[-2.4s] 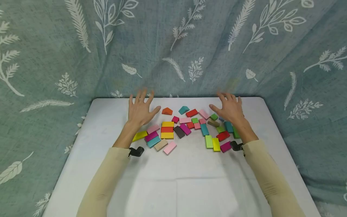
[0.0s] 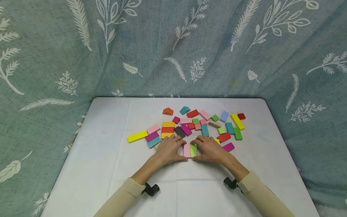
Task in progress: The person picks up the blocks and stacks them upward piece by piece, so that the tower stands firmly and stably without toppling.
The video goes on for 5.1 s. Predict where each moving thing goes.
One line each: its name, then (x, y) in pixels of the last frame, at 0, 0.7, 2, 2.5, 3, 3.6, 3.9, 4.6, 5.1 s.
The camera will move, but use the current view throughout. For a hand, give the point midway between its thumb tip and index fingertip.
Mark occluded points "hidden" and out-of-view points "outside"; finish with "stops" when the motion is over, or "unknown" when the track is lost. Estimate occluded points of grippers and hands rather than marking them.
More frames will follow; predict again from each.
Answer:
natural wood rectangular block: (157, 147) hidden (174, 148) (180, 150) (180, 151) stops
short yellow rectangular block: (217, 141) (217, 141) (207, 147) (200, 150) (200, 152) stops
teal rectangular block: (205, 130) (205, 130) (205, 130) (205, 130) (205, 130) (205, 130) (205, 130) (206, 129) (187, 141)
left hand: (181, 151) (169, 146) (170, 148) (176, 151) (176, 151) (176, 152) (175, 153) stops
right hand: (185, 151) (196, 144) (198, 148) (191, 152) (191, 153) (190, 154) (193, 140) (199, 130) (182, 142)

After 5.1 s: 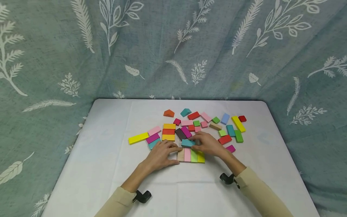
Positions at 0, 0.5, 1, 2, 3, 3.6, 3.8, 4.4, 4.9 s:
magenta rectangular block: (187, 132) (187, 132) (187, 132) (188, 133) (198, 145) stops
right hand: (183, 144) (180, 143) (181, 139) (183, 135) (194, 142) stops

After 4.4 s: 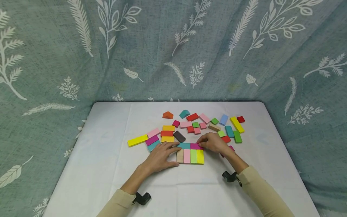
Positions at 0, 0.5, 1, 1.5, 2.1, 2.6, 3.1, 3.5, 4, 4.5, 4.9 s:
dark brown rectangular block: (179, 136) (179, 136) (179, 136) (179, 136) (183, 137) (188, 158) (187, 167) stops
right hand: (191, 143) (191, 144) (185, 140) (175, 138) (178, 135) (185, 154) (183, 164) (182, 164) (182, 162) (183, 161) (200, 133)

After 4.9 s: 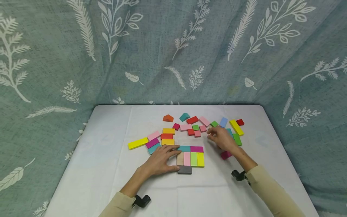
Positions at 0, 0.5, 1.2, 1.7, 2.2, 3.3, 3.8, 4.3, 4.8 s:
tan wood rectangular block: (213, 131) (212, 131) (207, 170) (203, 171) (200, 170) stops
right hand: (200, 136) (207, 131) (202, 166) (200, 166) (197, 166) (196, 161) (193, 157) (201, 144) (221, 132)

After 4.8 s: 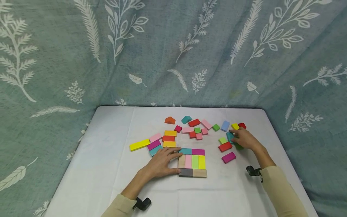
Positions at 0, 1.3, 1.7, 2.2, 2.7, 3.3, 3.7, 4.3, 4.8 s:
teal rectangular block: (230, 137) (188, 160) stops
green rectangular block: (239, 146) (239, 146) (239, 146) (239, 146) (239, 146) (238, 143) (240, 145) (207, 158) (201, 161)
right hand: (223, 135) (182, 155) (180, 156) (180, 156) (186, 150) (230, 142) (232, 142) (199, 153) (193, 157)

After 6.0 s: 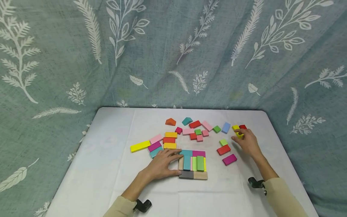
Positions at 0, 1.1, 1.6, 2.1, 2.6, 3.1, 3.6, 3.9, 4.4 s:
long yellow bar block: (238, 131) (205, 146) (195, 159) stops
left hand: (176, 164) (176, 164) (176, 164) (176, 164) (176, 163) (176, 163) (160, 147) (141, 144) (128, 148)
right hand: (226, 134) (203, 149) (193, 160) (193, 159) (195, 162) stops

